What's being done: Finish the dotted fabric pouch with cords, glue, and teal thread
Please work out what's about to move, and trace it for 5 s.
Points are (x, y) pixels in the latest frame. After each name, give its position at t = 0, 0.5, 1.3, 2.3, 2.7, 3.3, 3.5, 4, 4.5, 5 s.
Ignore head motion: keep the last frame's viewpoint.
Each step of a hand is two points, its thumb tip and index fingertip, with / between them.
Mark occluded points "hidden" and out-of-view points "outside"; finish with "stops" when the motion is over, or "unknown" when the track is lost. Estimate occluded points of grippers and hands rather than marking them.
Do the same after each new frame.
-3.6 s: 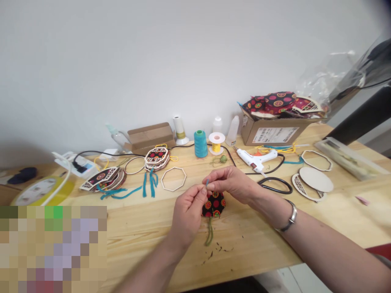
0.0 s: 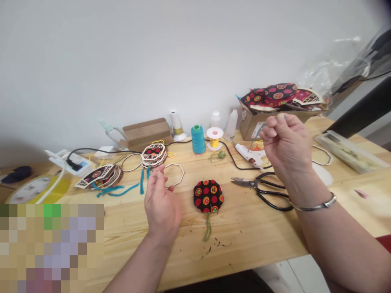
short teal cord: (255, 142) (220, 159) (201, 194) (202, 204) (197, 229) (195, 230) (196, 229) (197, 230) (194, 226) (190, 235)
left hand: (159, 172)/(162, 166) (208, 183)/(222, 197) (208, 184)/(210, 189) (207, 185)/(209, 188) (205, 182)/(205, 191) (209, 185)/(210, 195) (208, 185)/(211, 193) (207, 184)/(210, 191) (202, 182)/(206, 186) (198, 184)/(201, 188)
right hand: (276, 115)/(282, 120) (226, 156)/(227, 161) (211, 228)/(199, 240) (209, 253)/(201, 264) (204, 193)/(212, 209) (200, 181)/(204, 185) (201, 180)/(205, 185) (201, 178)/(206, 185) (247, 172)/(249, 178) (276, 195)/(264, 186)

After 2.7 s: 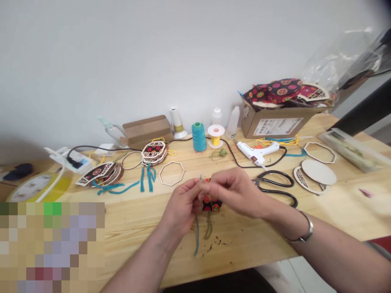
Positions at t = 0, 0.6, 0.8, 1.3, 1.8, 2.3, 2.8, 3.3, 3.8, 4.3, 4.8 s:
black-handled scissors: (264, 185) (264, 185) (264, 185) (264, 185) (264, 185) (262, 188) (244, 176) (241, 187) (231, 186) (229, 186) (246, 178)
short teal cord: (197, 228) (196, 228) (197, 228) (198, 229) (194, 225) (191, 234) (191, 222) stops
left hand: (206, 180)/(206, 189) (209, 183)/(211, 194) (209, 183)/(211, 191) (208, 183)/(211, 190) (203, 180)/(207, 185) (199, 183)/(202, 187) (198, 176)/(201, 181) (202, 178)/(206, 182) (205, 180)/(209, 185) (204, 181)/(208, 186) (197, 177)/(201, 182)
right hand: (205, 192)/(213, 208) (201, 180)/(204, 183) (202, 178)/(206, 183) (202, 177)/(207, 183) (249, 170)/(250, 177) (278, 194)/(265, 184) (232, 187)/(232, 182) (232, 197)/(250, 198) (221, 195)/(241, 200) (220, 196)/(239, 200) (244, 189)/(257, 185)

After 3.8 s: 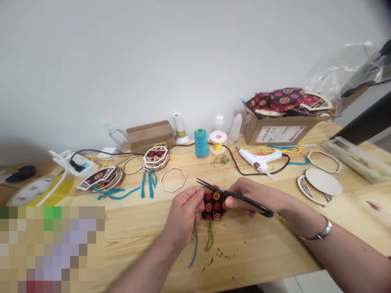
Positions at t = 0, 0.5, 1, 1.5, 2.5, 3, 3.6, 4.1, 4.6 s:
black-handled scissors: (235, 196) (233, 197) (249, 187) (268, 190) stops
left hand: (208, 188)/(211, 193) (206, 189)/(211, 194) (200, 185)/(204, 189) (197, 183)/(207, 188) (189, 180)/(212, 192) (209, 190)/(211, 196) (211, 193)/(212, 198) (209, 191)/(210, 195) (208, 190)/(209, 195)
right hand: (225, 204)/(244, 210) (223, 205)/(242, 210) (247, 198)/(260, 194) (247, 178)/(251, 184) (205, 193)/(204, 195) (210, 185)/(209, 192) (212, 182)/(211, 188) (223, 168)/(221, 171) (221, 171)/(220, 176)

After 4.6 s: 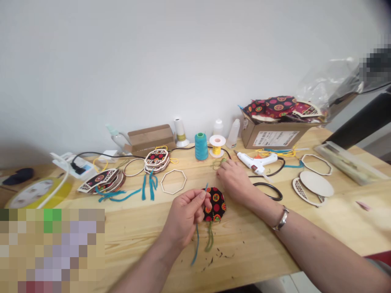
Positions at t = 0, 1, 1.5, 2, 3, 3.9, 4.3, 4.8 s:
short teal cord: (198, 236) (192, 236) (192, 236) (191, 225) (197, 236) (197, 235) (196, 232) (196, 232)
left hand: (208, 191)/(210, 196) (203, 190)/(205, 196) (203, 189)/(203, 199) (189, 183)/(191, 187) (203, 189)/(204, 196) (204, 190)/(203, 197) (201, 189)/(201, 197) (201, 189)/(204, 198)
right hand: (220, 174)/(219, 179) (205, 83)/(212, 87) unknown

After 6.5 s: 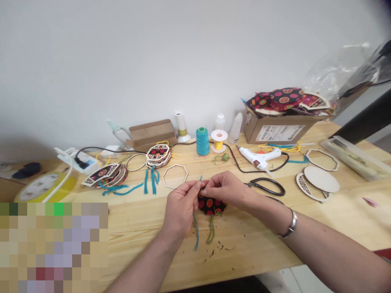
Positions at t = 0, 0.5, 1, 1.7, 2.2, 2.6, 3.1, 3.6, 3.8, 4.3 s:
short teal cord: (197, 225) (197, 226) (198, 230) (216, 174) (218, 166) (217, 165) (209, 173) (203, 181) (202, 194) (202, 202)
left hand: (202, 182)/(205, 182) (205, 185)/(207, 188) (209, 187)/(214, 192) (208, 187)/(212, 190) (199, 190)/(202, 186) (190, 181)/(187, 171) (203, 185)/(210, 192) (207, 186)/(210, 188) (206, 185)/(208, 186) (203, 185)/(208, 185)
right hand: (200, 193)/(208, 198) (207, 182)/(203, 178) (206, 187)/(208, 188) (228, 152)/(229, 158) (230, 149)/(232, 153) (235, 145)/(237, 148) (212, 193)/(210, 199) (211, 213)/(207, 222) (211, 222)/(208, 232) (215, 249)/(212, 260)

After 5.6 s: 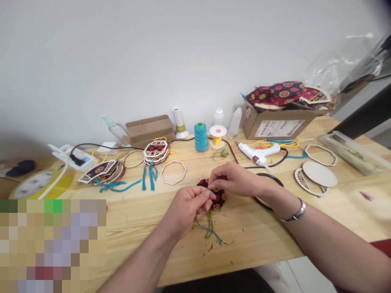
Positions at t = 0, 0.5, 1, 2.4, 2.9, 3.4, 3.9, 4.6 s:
black-handled scissors: (264, 187) (264, 187) (264, 187) (245, 167) (240, 182) (241, 190) (236, 190) (236, 188)
short teal cord: (208, 229) (208, 229) (207, 229) (206, 229) (204, 226) (201, 221) (204, 225) (205, 225)
left hand: (213, 191)/(216, 199) (212, 188)/(213, 194) (208, 186)/(210, 192) (206, 183)/(207, 189) (204, 179)/(205, 185) (197, 177)/(200, 181) (207, 182)/(209, 187) (207, 182)/(209, 188)
right hand: (210, 186)/(211, 191) (210, 181)/(210, 186) (221, 158)/(217, 160) (245, 174)/(248, 155) (235, 195)/(233, 196) (230, 199)/(250, 200) (224, 198)/(245, 204) (224, 197)/(245, 202)

